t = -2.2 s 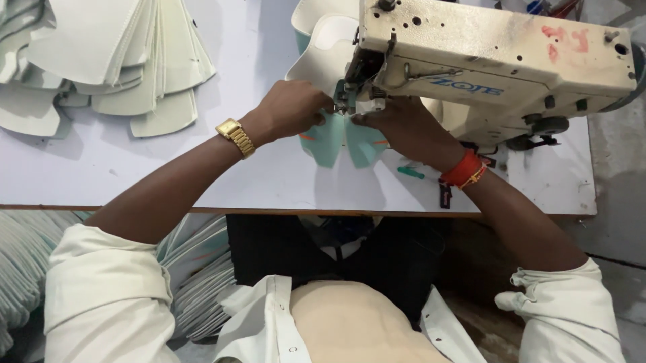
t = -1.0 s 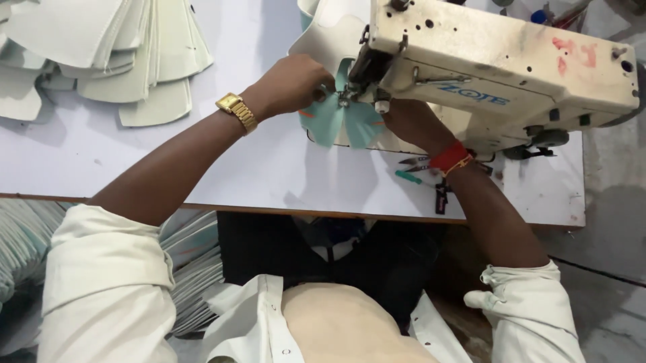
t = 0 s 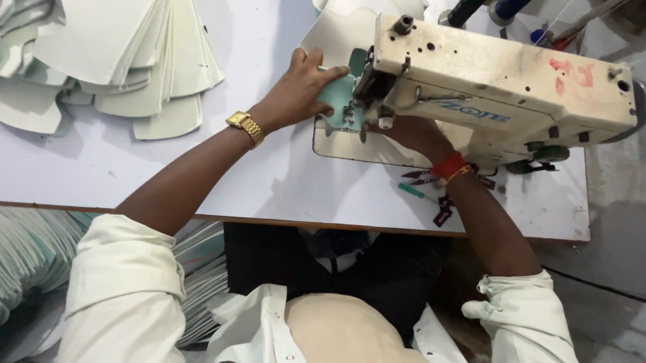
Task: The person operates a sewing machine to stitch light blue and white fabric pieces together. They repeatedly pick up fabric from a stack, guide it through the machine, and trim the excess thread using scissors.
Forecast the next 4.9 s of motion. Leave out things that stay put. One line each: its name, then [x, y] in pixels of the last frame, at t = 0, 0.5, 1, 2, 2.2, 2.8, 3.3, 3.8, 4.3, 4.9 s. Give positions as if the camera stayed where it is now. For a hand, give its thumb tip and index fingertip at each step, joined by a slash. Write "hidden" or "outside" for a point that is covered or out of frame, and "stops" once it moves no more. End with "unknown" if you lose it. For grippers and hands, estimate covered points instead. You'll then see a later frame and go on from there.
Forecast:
white and light blue fabric shoe upper: [345, 71] [345, 69] [322, 19] stops
white and light blue fabric shoe upper: [93, 35] [93, 35] [93, 35] outside outside [331, 79] [346, 111] [332, 100] stops
left hand: [329, 117]/[348, 70] [331, 112]/[346, 68] [287, 49]/[297, 11] outside outside [312, 84]/[299, 40] [322, 169]/[332, 156] [321, 135]/[336, 124] [313, 127]/[327, 121] [320, 139]/[326, 126]
right hand: [365, 131]/[373, 101] [368, 126]/[380, 103] [372, 164]/[389, 123] [369, 199]/[378, 173] [374, 182]/[391, 151] [404, 140]/[418, 112] [394, 169]/[381, 153] [381, 141]/[361, 128] [388, 141]/[356, 131] [391, 152]/[372, 130]

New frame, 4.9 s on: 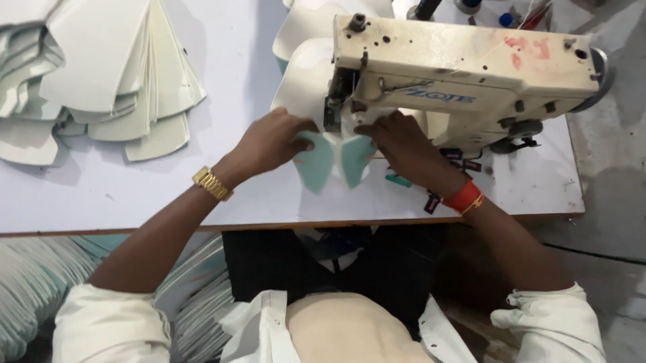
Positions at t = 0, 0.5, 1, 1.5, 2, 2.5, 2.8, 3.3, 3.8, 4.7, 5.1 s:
white and light blue fabric shoe upper: [315, 106] [315, 109] [305, 105] [309, 107] [307, 101] [308, 98] [295, 91] [295, 89] [309, 78] [306, 87] [304, 86]
black-handled scissors: hidden hidden hidden hidden hidden hidden hidden hidden [581, 154] [393, 195] [390, 196]
left hand: [308, 147]/[314, 133] [285, 176]/[320, 170] [341, 166]/[353, 150] [348, 176]/[359, 166] [345, 160]/[340, 156] [340, 162]/[338, 156] [331, 159]/[329, 154] [332, 155]/[329, 152] [340, 141]/[334, 134] [339, 144]/[334, 143] [336, 144]/[332, 145]
right hand: [380, 151]/[359, 131] [382, 170]/[371, 159] [374, 173]/[367, 160] [405, 198]/[396, 177] [463, 187]/[459, 171] [627, 106]/[620, 103] [542, 83]/[549, 72] [517, 130]/[526, 119] [591, 150]/[600, 135] [385, 223]/[402, 200] [380, 221]/[392, 201]

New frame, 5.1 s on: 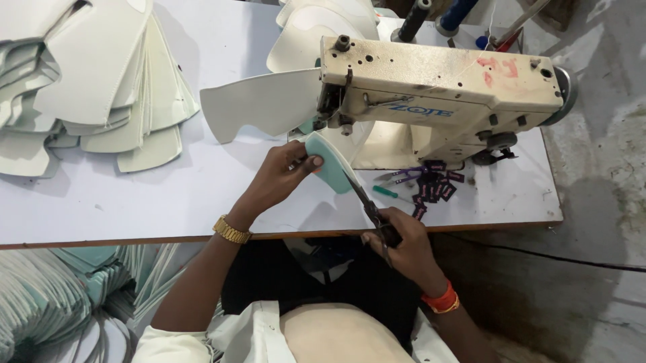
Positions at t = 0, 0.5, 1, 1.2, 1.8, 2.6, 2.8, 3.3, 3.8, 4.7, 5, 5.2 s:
white and light blue fabric shoe upper: [291, 105] [291, 104] [291, 106] [291, 105] [291, 106] [295, 105] [293, 105] [299, 101] [303, 119] [292, 121] [302, 130] [302, 131]
black-handled scissors: [373, 210] [371, 209] [372, 209] [370, 209] [370, 204] [370, 201] [371, 203] [470, 202] [530, 177] [518, 166] stops
left hand: [321, 160]/[317, 161] [320, 158]/[319, 156] [327, 166]/[324, 162] [327, 166]/[325, 163] [330, 175]/[321, 171] [336, 181]/[318, 179] [337, 183]/[319, 179] [324, 179]/[331, 168] [249, 157]/[265, 146] [241, 128]/[243, 101] [250, 151]/[253, 118] [250, 158]/[256, 127]
right hand: [364, 235]/[375, 214] [366, 231]/[374, 219] [364, 229]/[373, 213] [361, 229]/[370, 216] [360, 231]/[373, 209] [364, 223]/[372, 206] [365, 225]/[374, 208] [438, 228]/[449, 214] [525, 193]/[536, 179] [367, 220]/[355, 202] [372, 210]/[359, 192] [393, 207]/[378, 189]

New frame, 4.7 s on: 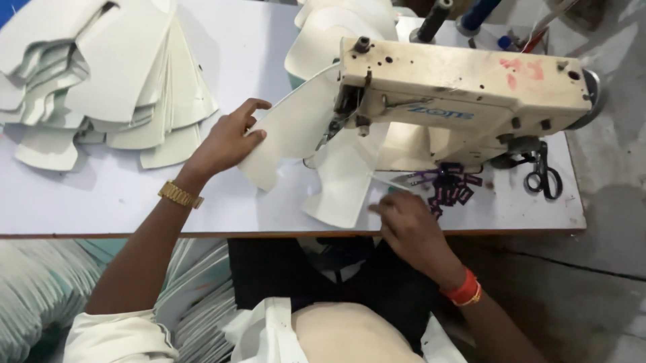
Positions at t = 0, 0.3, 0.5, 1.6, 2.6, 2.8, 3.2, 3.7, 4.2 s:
white and light blue fabric shoe upper: [313, 126] [323, 135] [323, 136] [329, 128] [323, 120] [324, 119] [323, 112] [326, 107] [328, 104]
left hand: [265, 132]/[268, 106] [273, 154]/[277, 122] [272, 161]/[279, 131] [320, 168]/[327, 152] [310, 142]/[318, 144] [309, 144]/[316, 143] [308, 135]/[317, 133] [308, 130]/[319, 127] [308, 128]/[321, 124]
right hand: [385, 226]/[373, 207] [388, 216]/[376, 198] [410, 214]/[396, 196] [367, 171]/[359, 161] [373, 156]/[343, 146] [375, 151]/[343, 147] [366, 140]/[346, 137] [367, 141]/[363, 132] [371, 142]/[377, 138]

